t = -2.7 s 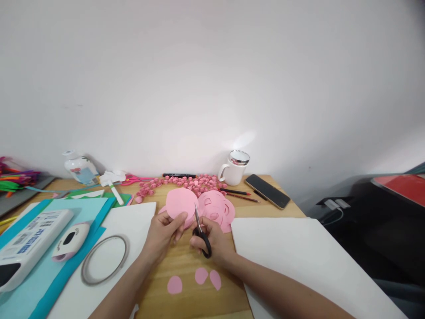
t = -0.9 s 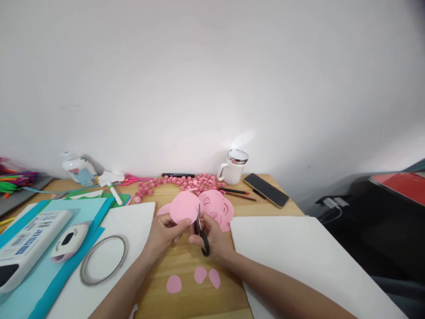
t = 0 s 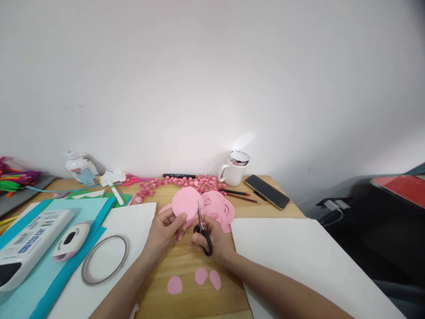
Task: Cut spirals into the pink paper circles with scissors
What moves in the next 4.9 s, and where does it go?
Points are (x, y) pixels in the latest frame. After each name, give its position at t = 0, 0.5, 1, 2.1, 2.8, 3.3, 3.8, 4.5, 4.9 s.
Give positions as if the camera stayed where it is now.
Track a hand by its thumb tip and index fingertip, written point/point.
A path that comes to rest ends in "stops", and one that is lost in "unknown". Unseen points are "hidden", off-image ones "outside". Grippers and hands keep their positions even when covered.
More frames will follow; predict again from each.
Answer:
right hand: (190, 238)/(196, 230) (190, 239)/(198, 219) (190, 235)/(196, 220) stops

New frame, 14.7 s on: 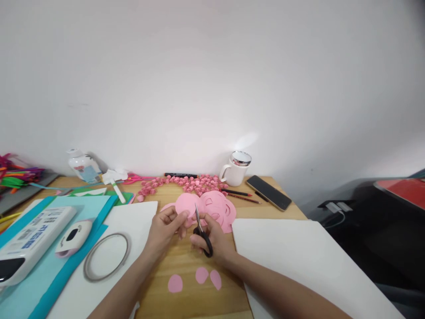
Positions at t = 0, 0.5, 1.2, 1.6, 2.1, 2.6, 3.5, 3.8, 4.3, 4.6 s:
left hand: (190, 213)/(186, 221) (194, 220)/(188, 230) (192, 218)/(187, 227) (191, 217)/(186, 226) (193, 219)/(183, 231) (192, 217)/(182, 230) (192, 216)/(187, 230) (196, 222)/(188, 235) (193, 217)/(186, 232) (190, 216)/(183, 231)
right hand: (188, 239)/(194, 224) (186, 252)/(193, 228) (187, 243)/(193, 230) (188, 240)/(193, 230) (186, 247)/(195, 229) (187, 242)/(197, 230) (187, 242)/(193, 229) (187, 246)/(196, 228) (188, 244)/(196, 228) (189, 240)/(195, 226)

